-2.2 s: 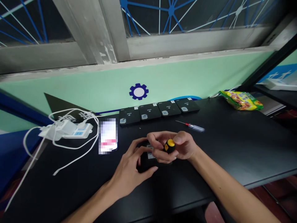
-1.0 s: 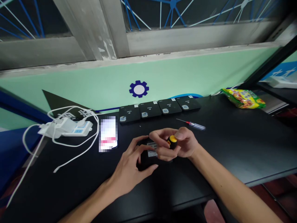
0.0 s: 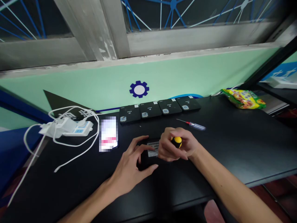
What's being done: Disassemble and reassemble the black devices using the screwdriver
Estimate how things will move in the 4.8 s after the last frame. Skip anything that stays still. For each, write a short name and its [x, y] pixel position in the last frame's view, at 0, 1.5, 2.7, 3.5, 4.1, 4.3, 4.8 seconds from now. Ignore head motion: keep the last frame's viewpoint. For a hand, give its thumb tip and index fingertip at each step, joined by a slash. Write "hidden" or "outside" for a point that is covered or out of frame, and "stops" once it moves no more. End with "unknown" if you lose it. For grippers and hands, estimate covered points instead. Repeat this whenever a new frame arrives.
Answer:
yellow and black screwdriver: [177, 142] [181, 138] [173, 145] [172, 146] [178, 129] [178, 129] [180, 121]
left hand: [153, 165]/[154, 151] [153, 165]/[153, 151] [153, 165]/[153, 151] [153, 165]/[154, 151] [153, 161]/[155, 152] [152, 157]/[154, 157] [144, 150]/[148, 148]
right hand: [169, 130]/[183, 158] [176, 125]/[190, 153] [178, 141]/[170, 151] [163, 132]/[177, 163] [174, 110]/[185, 139] [173, 113]/[183, 138] [176, 110]/[183, 127]

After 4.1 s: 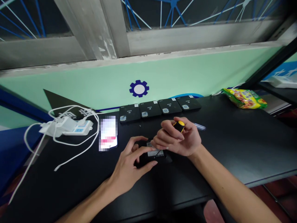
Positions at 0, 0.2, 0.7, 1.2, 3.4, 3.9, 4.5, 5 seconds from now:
yellow and black screwdriver: hidden hidden [178, 122] [194, 130] [148, 150] [151, 149] [150, 144] [144, 143]
black device cover with label and metal plate: [155, 151] [155, 150] [155, 150] [155, 150] [157, 156] [161, 155] [163, 155] [162, 160]
black device body with green circuit board: [157, 158] [157, 158] [157, 158] [157, 158] [158, 163] [163, 163] [164, 164] [163, 169]
left hand: [152, 161]/[155, 151] [151, 157]/[153, 157] [144, 150]/[147, 148] [138, 138]/[141, 137] [151, 156]/[150, 144] [173, 167]/[161, 138] [160, 176]/[159, 141] [153, 180]/[157, 146]
right hand: [174, 109]/[185, 139] [172, 112]/[182, 137] [176, 110]/[183, 127] [178, 110]/[183, 127] [149, 141]/[148, 155] [152, 147]/[151, 147] [154, 138]/[153, 138] [163, 127]/[157, 141]

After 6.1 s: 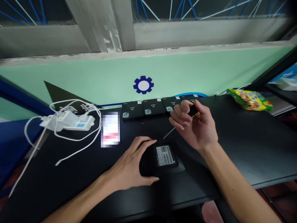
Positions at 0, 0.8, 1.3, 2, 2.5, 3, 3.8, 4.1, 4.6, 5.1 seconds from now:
yellow and black screwdriver: hidden [211, 150] [195, 132] [189, 139] stops
red and clear-handled screwdriver: [198, 126] [198, 126] [198, 126] [194, 122] [208, 117] [206, 186] [194, 171] [188, 182] [184, 187] [183, 187]
black device cover with label and metal plate: [164, 156] [162, 155] [161, 157] [161, 156] [155, 154] [156, 155] [155, 155] [150, 159] stops
black device body with green circuit board: [165, 164] [164, 163] [162, 166] [162, 164] [156, 163] [157, 164] [156, 164] [152, 168] stops
left hand: [155, 179]/[158, 142] [153, 175]/[157, 143] [158, 172]/[150, 147] [156, 173]/[164, 150] [151, 172]/[160, 144] [156, 172]/[166, 154] [154, 170]/[166, 154] [157, 175]/[167, 153] [161, 180]/[166, 152] [160, 182]/[166, 152]
right hand: [195, 96]/[188, 115] [211, 148]/[202, 142] [194, 131]/[191, 127] [194, 119]/[192, 119] [208, 116]/[205, 118] [191, 176]/[192, 181] [191, 169]/[185, 173] [182, 176]/[183, 185] [176, 184]/[171, 185] [175, 183]/[171, 184]

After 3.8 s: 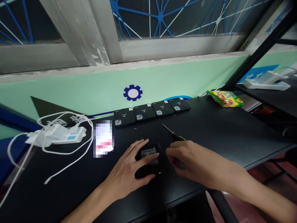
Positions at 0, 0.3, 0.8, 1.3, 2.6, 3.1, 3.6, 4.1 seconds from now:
red and clear-handled screwdriver: [178, 163] [178, 175] [175, 180] [175, 180] [186, 128] [189, 130] stops
black device cover with label and metal plate: [149, 158] [145, 162] [144, 162] [144, 163] [129, 155] stops
black device body with green circuit board: [151, 167] [147, 171] [146, 171] [147, 171] [142, 165] [143, 166] [154, 148] [154, 146]
left hand: [150, 173]/[159, 155] [153, 177]/[159, 155] [157, 181]/[159, 153] [156, 183]/[158, 153] [134, 173]/[134, 138] [129, 170]/[127, 136] [128, 172]/[129, 137] [129, 170]/[131, 138]
right hand: [181, 165]/[176, 169] [175, 173]/[177, 182] [170, 182]/[166, 184] [169, 181]/[166, 183] [184, 130]/[185, 125] [156, 181]/[146, 150] [171, 145]/[166, 128] [182, 136]/[179, 134]

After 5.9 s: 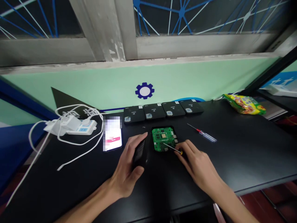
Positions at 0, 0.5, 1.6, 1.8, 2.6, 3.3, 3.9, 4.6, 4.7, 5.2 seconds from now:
yellow and black screwdriver: [180, 152] [176, 138] [183, 156] [181, 157] [183, 132] [175, 140] [171, 142] [166, 137] [167, 139] [168, 139]
black device cover with label and metal plate: [141, 152] [145, 165] [160, 163] [159, 163] [158, 162] stops
black device body with green circuit board: [163, 139] [161, 129] stops
left hand: [143, 171]/[144, 135] [155, 200]/[139, 140] [159, 175]/[163, 154] [156, 171]/[161, 155] [155, 167]/[159, 154] [156, 167]/[159, 157] [156, 166]/[159, 157] [156, 166]/[159, 156] [156, 166]/[159, 155] [155, 167]/[156, 146]
right hand: [179, 151]/[176, 152] [172, 138]/[173, 138] [173, 158]/[171, 152] [173, 156]/[172, 154] [189, 124]/[188, 128] [170, 133]/[174, 151] [168, 132]/[168, 153] [170, 127]/[167, 138] [172, 125]/[167, 142] [166, 138]/[170, 135]

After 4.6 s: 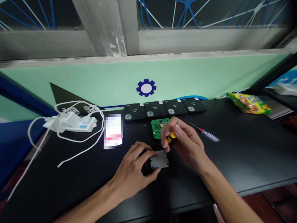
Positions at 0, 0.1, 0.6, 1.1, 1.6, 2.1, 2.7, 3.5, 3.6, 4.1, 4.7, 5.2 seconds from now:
yellow and black screwdriver: [171, 138] [173, 140] [172, 139] [174, 135] [172, 137] [171, 139] [174, 139] [175, 142] [174, 142] [173, 141] [174, 142] [176, 141]
left hand: [157, 165]/[160, 155] [157, 165]/[160, 154] [155, 166]/[157, 145] [155, 166]/[157, 145] [155, 165]/[157, 145] [155, 166]/[157, 145] [155, 166]/[157, 146] [155, 165]/[158, 146] [155, 166]/[158, 146] [156, 166]/[158, 146] stops
right hand: [173, 126]/[169, 137] [175, 124]/[169, 142] [169, 137]/[173, 134] [180, 122]/[170, 131] [175, 125]/[171, 136] [175, 132]/[170, 137] [176, 136]/[171, 141] [179, 135]/[170, 144] [175, 138]/[170, 140] [177, 129]/[161, 148] [179, 134]/[168, 145] [179, 131]/[167, 149]

